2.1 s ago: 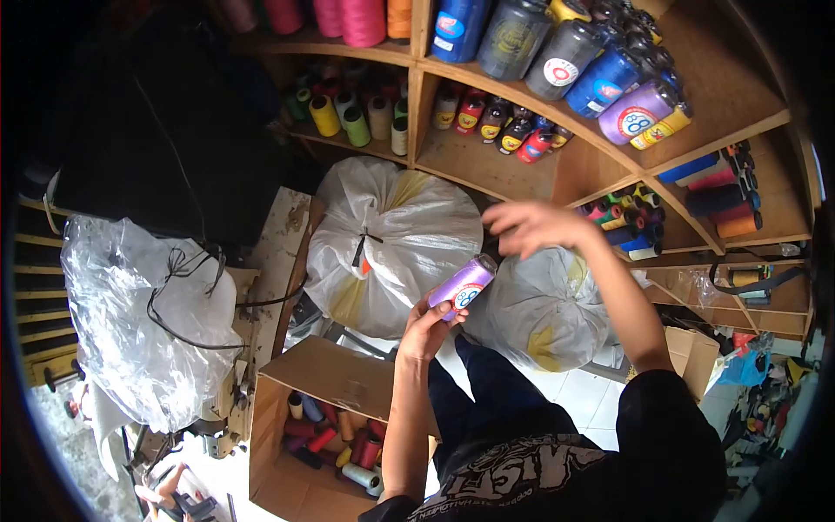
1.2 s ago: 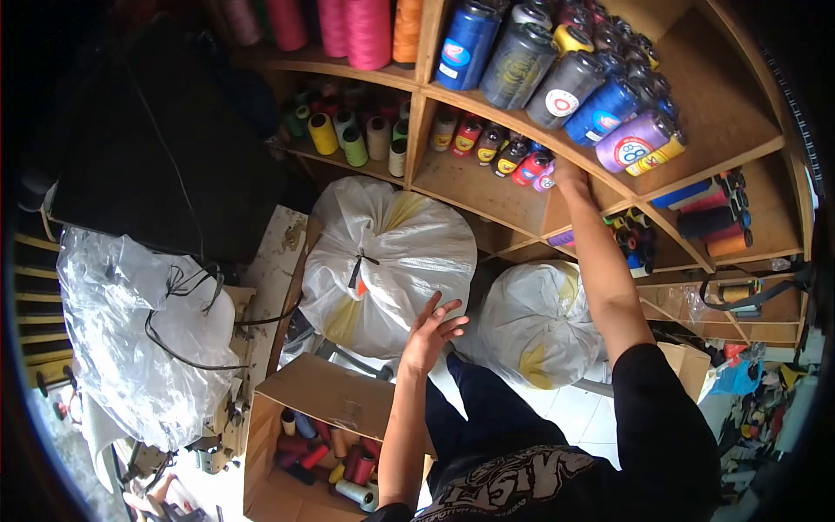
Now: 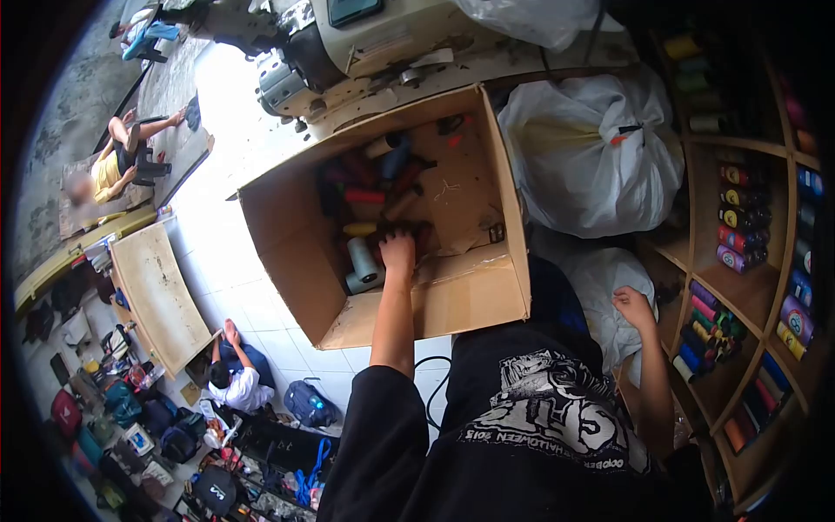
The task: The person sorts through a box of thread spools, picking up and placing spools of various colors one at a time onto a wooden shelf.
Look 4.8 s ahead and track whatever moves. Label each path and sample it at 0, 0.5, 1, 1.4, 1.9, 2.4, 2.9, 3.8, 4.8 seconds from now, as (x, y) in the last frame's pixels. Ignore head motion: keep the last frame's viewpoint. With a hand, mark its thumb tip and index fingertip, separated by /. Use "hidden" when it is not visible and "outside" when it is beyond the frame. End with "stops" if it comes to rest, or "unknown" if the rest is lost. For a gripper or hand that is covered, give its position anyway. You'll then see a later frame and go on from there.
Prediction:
light blue thread spool: (359, 282) (359, 282) (379, 272) (418, 241) (537, 268) (564, 250) (630, 270) (723, 155) (720, 158)
pale gray-green thread spool: (361, 258) (363, 244) (442, 231) (442, 231) (442, 231) (442, 231) (442, 231) (580, 273) (728, 198)
left hand: (409, 248)/(404, 235) (383, 247)/(357, 244) (367, 283)/(362, 269) (416, 270)/(403, 253) (525, 317)/(537, 243) (421, 242)/(414, 226) (438, 248)/(425, 237) (593, 288)/(578, 220) (683, 248)/(713, 187)
right hand: (614, 301)/(615, 293) (606, 282)/(606, 273) (608, 275)/(607, 268) (604, 268)/(603, 257) (561, 287)/(563, 222) (602, 272)/(592, 218) (631, 311)/(623, 261) (707, 148)/(730, 163) (721, 196)/(729, 202)

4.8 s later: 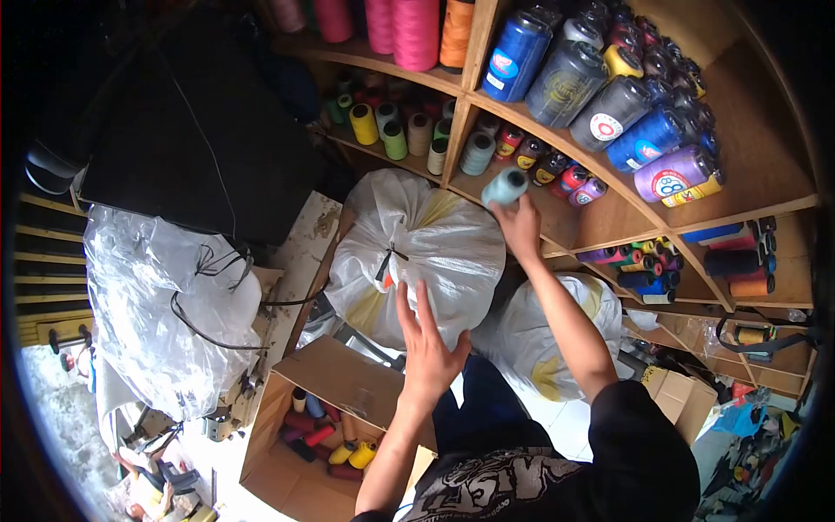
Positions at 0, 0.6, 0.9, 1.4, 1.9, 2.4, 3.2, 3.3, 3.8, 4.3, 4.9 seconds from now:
pale gray-green thread spool: (504, 188) (505, 160) stops
dark red thread spool: (384, 437) (384, 437) (384, 437) (391, 429) (357, 431) (383, 425) (500, 325) (502, 333) (544, 434) (579, 433) (524, 424)
dark red thread spool: (403, 395) (403, 395) (403, 395) (403, 395) (403, 395) (403, 395) (344, 427) (316, 459) (437, 467) (501, 463) (467, 468)
left hand: (463, 333)/(417, 281) (365, 401)/(350, 384) (314, 440)/(310, 436) (387, 436)/(384, 426) (366, 434)/(353, 423) (329, 420)/(334, 413) (331, 436)/(321, 423) (297, 470)/(288, 443) (462, 455)/(438, 430) (538, 450)/(508, 421) (504, 443)/(462, 440)
right hand: (492, 203)/(509, 189) (492, 177)/(510, 171) (493, 224)/(498, 215) (514, 324)/(513, 318) (441, 360)/(437, 353) (397, 418)/(386, 397) (524, 337)/(520, 306) (528, 344)/(521, 313) (584, 432)/(572, 395) (607, 430)/(605, 404) (582, 442)/(574, 432)

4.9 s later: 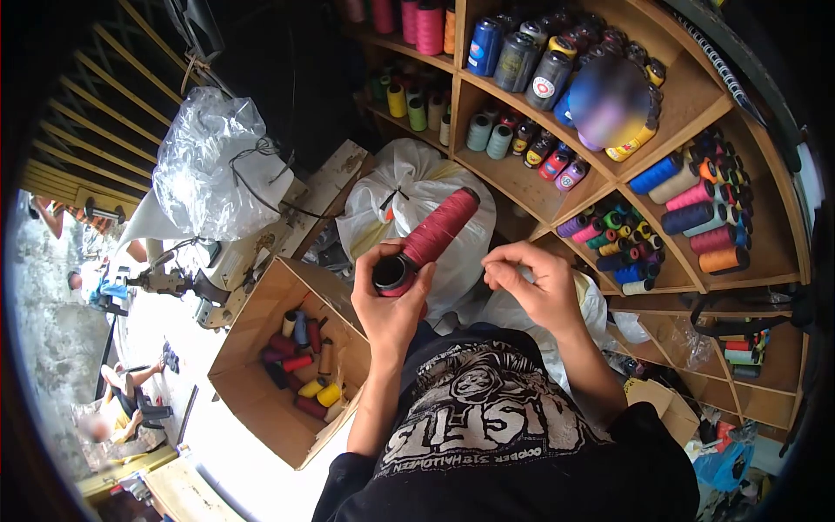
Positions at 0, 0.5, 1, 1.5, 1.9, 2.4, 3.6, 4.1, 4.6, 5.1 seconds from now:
dark red thread spool: (440, 227) (473, 256) (460, 264) (455, 244) (455, 249) (474, 144) (462, 145) stops
dark red thread spool: (395, 277) (429, 324) (432, 337) (425, 314) (414, 308) (362, 297) (338, 279) (340, 283) (325, 285) (319, 280)
left hand: (430, 267)/(397, 249) (427, 287)/(423, 266) (418, 265)/(457, 268) (426, 285)/(428, 267) (426, 280)/(425, 267) (354, 268)/(352, 265) (321, 265)/(333, 259) (328, 283)/(316, 271) (320, 288)/(301, 286) (308, 289)/(298, 288)
right hand: (492, 267)/(488, 264) (477, 268)/(471, 258) (475, 294)/(459, 253) (460, 270)/(454, 239) (475, 235)/(467, 203) (471, 146)/(477, 132) (355, 304)/(345, 281) (367, 272)/(374, 267) (370, 286)/(365, 279) (369, 333)/(365, 338)

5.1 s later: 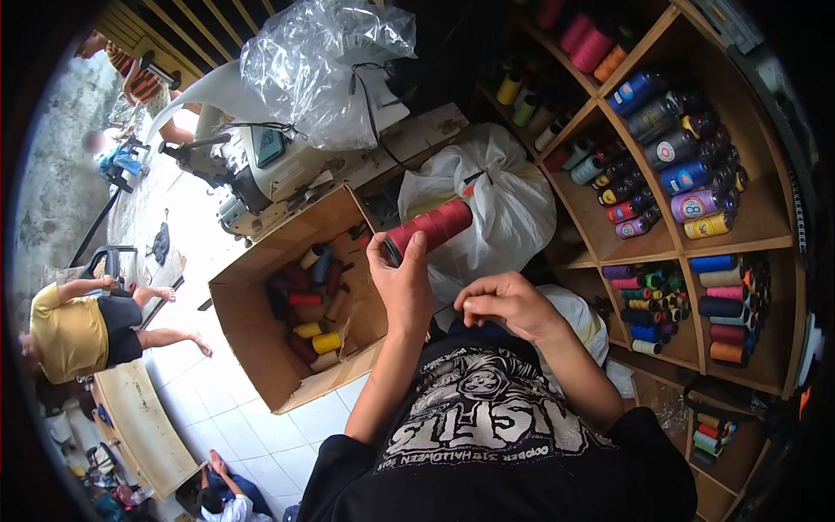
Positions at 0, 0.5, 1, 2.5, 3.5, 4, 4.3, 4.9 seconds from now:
dark red thread spool: (428, 230) (441, 242) (452, 249) (542, 222) (571, 171) stops
yellow wrapped thread spool: (326, 342) (326, 342) (326, 342) (326, 342) (326, 342) (326, 342) (329, 335) (305, 322)
left hand: (415, 234)/(391, 228) (403, 238)/(404, 228) (464, 258)/(419, 239) (471, 245)/(487, 267) (380, 239)/(390, 244) (325, 321)/(320, 316) (324, 337)/(324, 330) (311, 338)/(302, 338)
right hand: (468, 304)/(457, 307) (468, 292)/(466, 298) (492, 266)/(490, 262) (553, 229)/(563, 208) (570, 172)/(592, 157) (550, 276)/(558, 264) (547, 297)/(554, 282) (495, 267)/(501, 253)

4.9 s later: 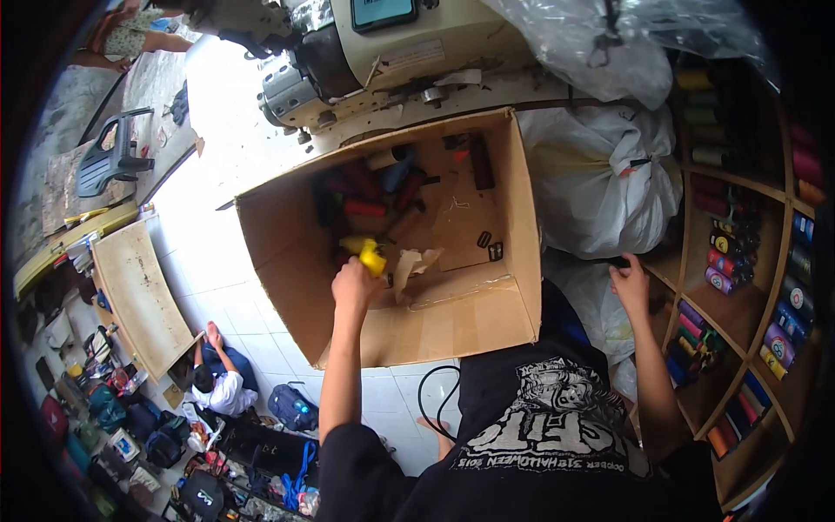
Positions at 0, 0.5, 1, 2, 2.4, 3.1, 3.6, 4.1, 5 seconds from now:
yellow wrapped thread spool: (372, 261) (513, 305) (643, 272) (708, 281) stops
tan thread spool: (404, 224) (404, 224) (420, 229) (495, 251) (647, 283) (723, 342) (742, 366) (745, 379) (735, 387)
left hand: (375, 280)/(361, 275) (510, 340)/(510, 285) (420, 229)/(419, 213) (530, 279)/(511, 231) (660, 318)/(655, 284) (707, 357)/(729, 321) (744, 365)/(750, 357) (739, 385)/(760, 371) (746, 393)/(757, 353)
right hand: (612, 269)/(622, 254) (534, 317)/(531, 274) (666, 280)/(664, 269) (722, 281)/(720, 282) (724, 285)/(726, 274) (721, 364)/(737, 340) (732, 380)/(765, 351) (737, 387)/(774, 367) (734, 403)/(769, 374)

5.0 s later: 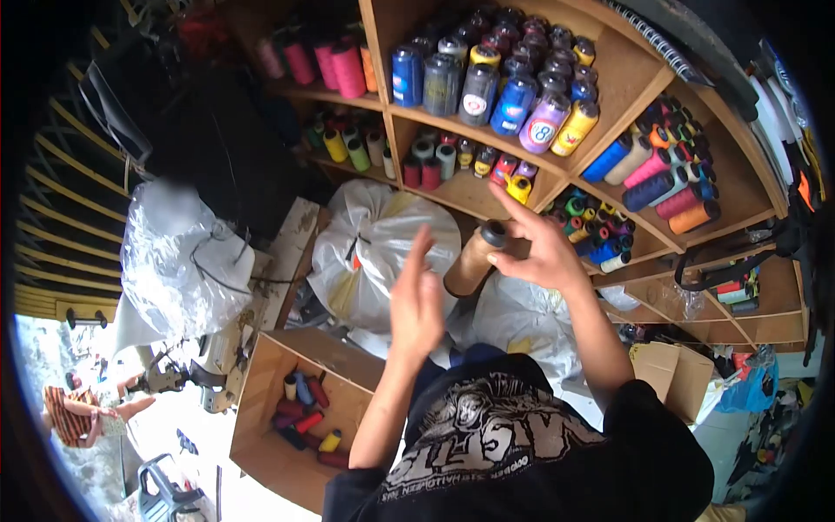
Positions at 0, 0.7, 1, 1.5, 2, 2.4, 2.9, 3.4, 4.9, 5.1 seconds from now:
tan thread spool: (474, 260) (510, 207) (508, 211) (505, 214) (513, 210) stops
blue wrapped thread spool: (303, 389) (303, 389) (303, 389) (303, 389) (303, 389) (303, 389) (299, 383) (266, 407) (394, 335) (423, 333)
crimson thread spool: (317, 391) (317, 391) (317, 391) (317, 391) (317, 391) (317, 391) (313, 385) (278, 431) (381, 367) (403, 360)
left hand: (432, 268)/(425, 230) (399, 343)/(397, 334) (376, 362)/(374, 353) (359, 366)/(356, 358) (297, 412)/(297, 411) (309, 385)/(297, 388) (312, 384)/(299, 393) (272, 437)/(274, 394) (374, 381)/(402, 337) (393, 362)/(423, 328)
right hand: (498, 262)/(496, 184) (516, 201)/(517, 194) (513, 201)/(516, 198) (513, 199)/(517, 198) (498, 207)/(501, 196) (490, 298)/(487, 283) (489, 314)/(487, 297) (328, 367)/(315, 351) (387, 325)/(380, 294) (407, 321)/(408, 303)

